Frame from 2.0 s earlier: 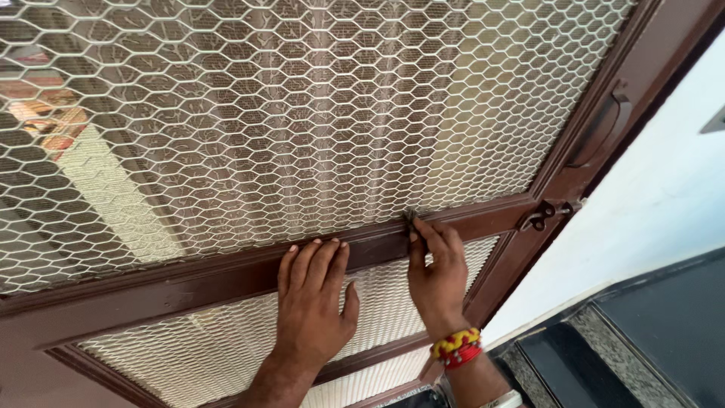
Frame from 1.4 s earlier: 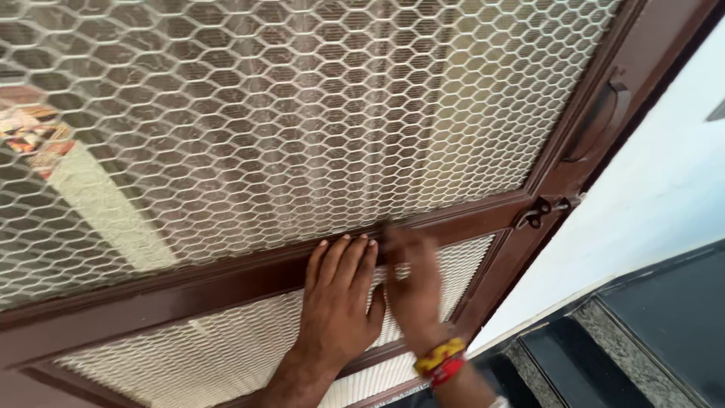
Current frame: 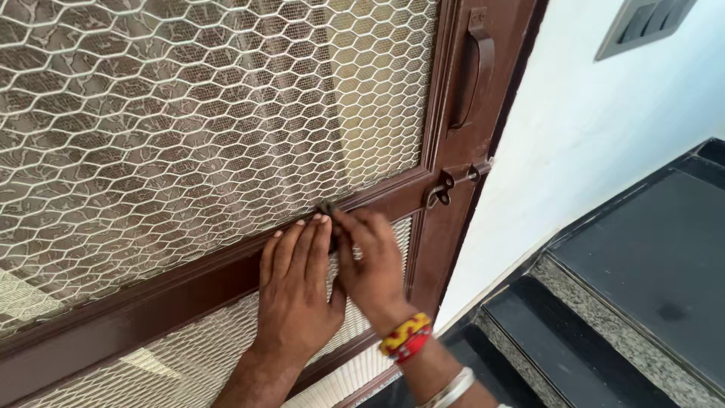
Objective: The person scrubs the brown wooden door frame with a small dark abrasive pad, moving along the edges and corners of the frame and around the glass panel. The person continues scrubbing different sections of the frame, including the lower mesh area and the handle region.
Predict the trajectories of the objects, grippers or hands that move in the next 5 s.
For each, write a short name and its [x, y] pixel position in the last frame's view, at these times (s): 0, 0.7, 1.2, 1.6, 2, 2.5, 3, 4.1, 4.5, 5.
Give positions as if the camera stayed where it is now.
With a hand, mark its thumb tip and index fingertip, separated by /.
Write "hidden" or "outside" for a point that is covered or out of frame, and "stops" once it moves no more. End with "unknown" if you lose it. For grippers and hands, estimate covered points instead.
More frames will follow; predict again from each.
small dark abrasive pad: [327, 211] [376, 186] [372, 191] [395, 184] [393, 188] [389, 185] [413, 172] [392, 197] [397, 220] [419, 207]
left hand: [332, 276]/[320, 221] [346, 262]/[330, 214] [364, 259]/[366, 201] [374, 252]/[373, 191] [374, 248]/[375, 191] [385, 252]/[379, 196] [394, 248]/[380, 195] [380, 251]/[382, 197] [372, 250]/[381, 199] [380, 252]/[381, 201]
right hand: [342, 235]/[338, 211] [380, 208]/[380, 189] [383, 220]/[379, 197] [400, 204]/[401, 186] [399, 210]/[396, 183] [405, 200]/[402, 183] [421, 199]/[412, 172] [402, 221]/[400, 202] [397, 228]/[392, 207] [421, 214]/[421, 201]

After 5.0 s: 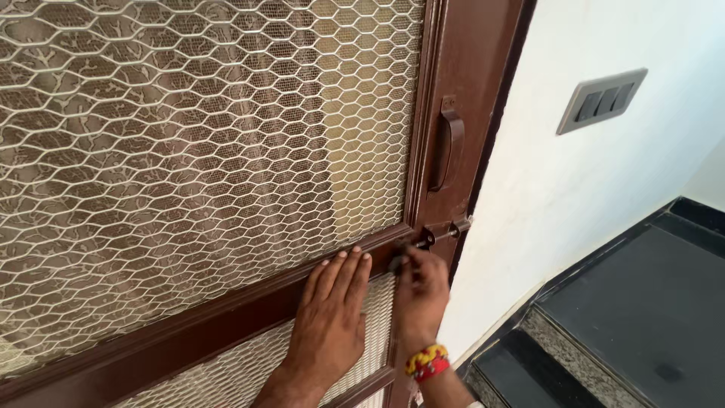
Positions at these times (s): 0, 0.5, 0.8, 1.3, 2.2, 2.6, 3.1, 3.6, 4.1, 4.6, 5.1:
small dark abrasive pad: [399, 262] [389, 253] [332, 281] [267, 307] [188, 349] [241, 326] [196, 347] [136, 372] [110, 386] [68, 399] [60, 407]
left hand: [359, 307]/[361, 257] [348, 306]/[359, 261] [315, 325]/[322, 296] [273, 331]/[272, 308] [201, 357]/[187, 344] [238, 354]/[229, 338] [199, 370]/[194, 356] [149, 386]/[135, 378] [124, 394]/[107, 393] [78, 407]/[56, 401] outside
right hand: [401, 269]/[401, 256] [390, 265]/[395, 257] [336, 306]/[335, 288] [336, 294]/[330, 272] [303, 321]/[283, 281] [293, 323]/[280, 284] [255, 345]/[234, 306] [264, 346]/[233, 308] [269, 343]/[241, 305] [204, 383]/[171, 337] [170, 400]/[120, 357]

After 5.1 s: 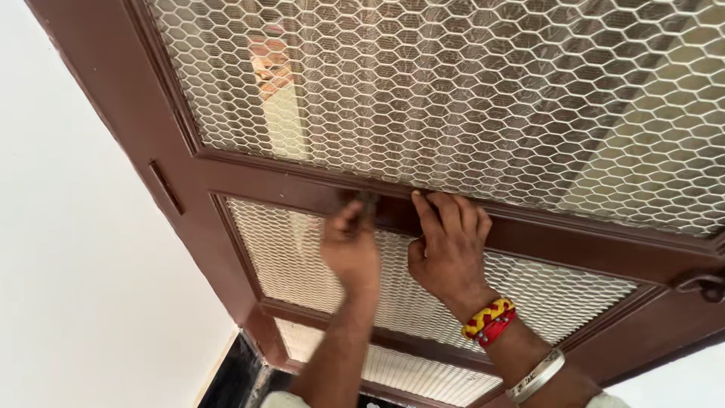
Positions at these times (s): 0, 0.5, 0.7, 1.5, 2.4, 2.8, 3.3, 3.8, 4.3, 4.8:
small dark abrasive pad: [366, 205] [351, 207] [369, 212] [334, 202] [289, 186] [267, 181] [246, 180] [252, 188] [239, 189] [206, 176]
left hand: [366, 213]/[361, 205] [362, 218]/[357, 208] [360, 225]/[357, 213] [333, 215]/[328, 207] [289, 196]/[284, 187] [268, 193]/[264, 188] [256, 192]/[253, 184] [253, 199]/[249, 191] [232, 201]/[232, 194] [207, 185]/[203, 181]
right hand: [423, 244]/[418, 194] [410, 241]/[399, 192] [400, 239]/[387, 193] [375, 230]/[363, 183] [353, 223]/[347, 179] [314, 218]/[297, 171] [314, 219]/[298, 172] [265, 199]/[242, 163] [269, 211]/[245, 165] [241, 206]/[218, 162]

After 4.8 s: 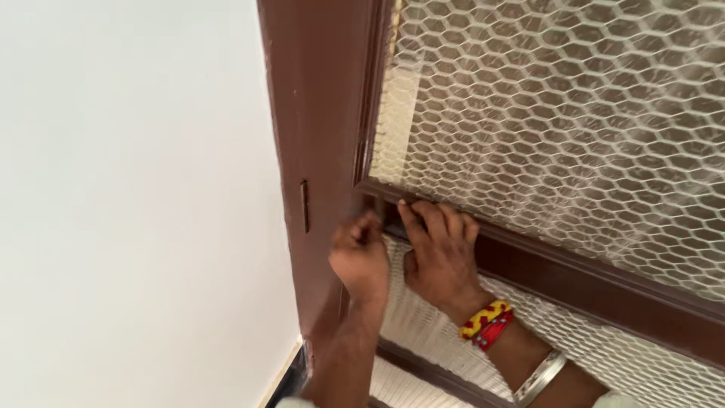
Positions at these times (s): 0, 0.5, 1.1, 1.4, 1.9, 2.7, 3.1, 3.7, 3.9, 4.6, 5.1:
small dark abrasive pad: [373, 212] [349, 200] [353, 197] [358, 196] [335, 186] [332, 173] [316, 170] [312, 160] [305, 180] [309, 161] [304, 165]
left hand: [373, 221]/[369, 216] [353, 210]/[350, 204] [358, 211]/[356, 205] [352, 209]/[351, 202] [336, 202]/[335, 196] [326, 185]/[325, 174] [312, 182]/[310, 171] [308, 176]/[308, 165] [307, 183]/[308, 177] [307, 180]/[305, 169] [300, 182]/[301, 170]
right hand: [414, 253]/[404, 205] [412, 255]/[400, 207] [407, 254]/[400, 205] [407, 253]/[400, 205] [373, 238]/[362, 194] [359, 221]/[342, 181] [357, 226]/[338, 190] [341, 201]/[323, 171] [346, 211]/[325, 179] [357, 233]/[339, 209] [354, 238]/[340, 213]

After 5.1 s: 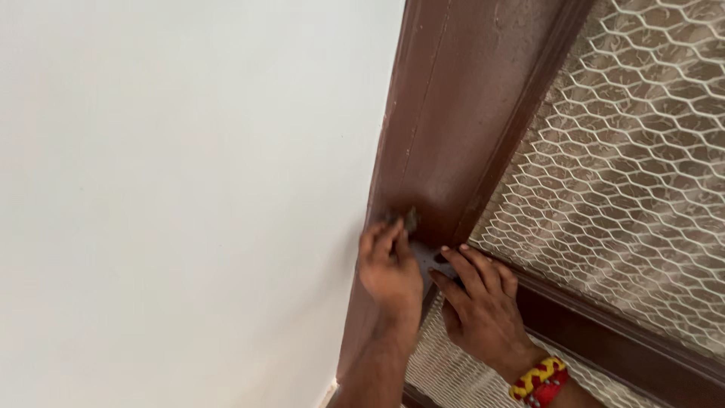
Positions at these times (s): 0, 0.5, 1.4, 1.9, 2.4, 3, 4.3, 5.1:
small dark abrasive pad: [404, 220] [404, 214] [442, 219] [434, 246] [433, 277] [415, 252] [421, 207] [423, 179]
left hand: [398, 237]/[401, 226] [395, 228]/[398, 217] [430, 232]/[435, 216] [426, 255]/[430, 242] [426, 285]/[427, 273] [416, 268]/[415, 260] [417, 222]/[415, 211] [425, 189]/[429, 172]
right hand: [450, 305]/[437, 275] [447, 305]/[436, 276] [448, 303]/[451, 283] [460, 294]/[452, 266] [463, 304]/[454, 281] [470, 318]/[458, 292] [469, 307]/[459, 281] [462, 201]/[455, 176]

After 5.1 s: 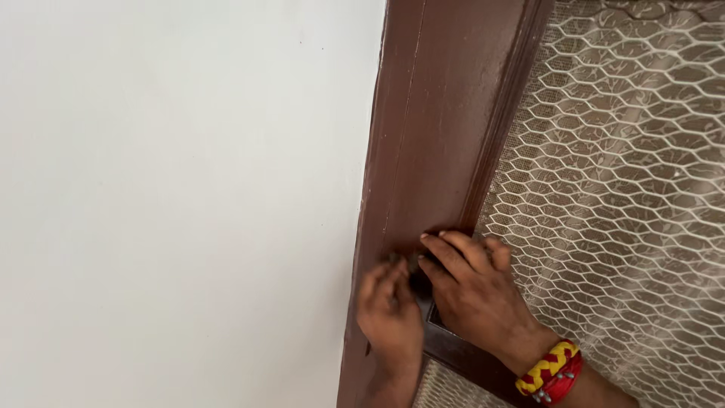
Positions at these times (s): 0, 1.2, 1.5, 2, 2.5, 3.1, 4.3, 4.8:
small dark abrasive pad: [399, 263] [426, 169] [426, 167] [430, 146] [437, 109] [445, 58] outside outside
left hand: [402, 272]/[404, 257] [413, 186]/[415, 175] [411, 183]/[417, 171] [423, 157]/[427, 145] [424, 127]/[431, 111] [439, 77]/[440, 43] [479, 104]/[403, 31] [479, 104]/[409, 25]
right hand: [436, 285]/[427, 261] [436, 232]/[437, 204] [440, 230]/[442, 204] [442, 200]/[440, 172] [449, 159]/[447, 125] [463, 109]/[460, 67] outside outside

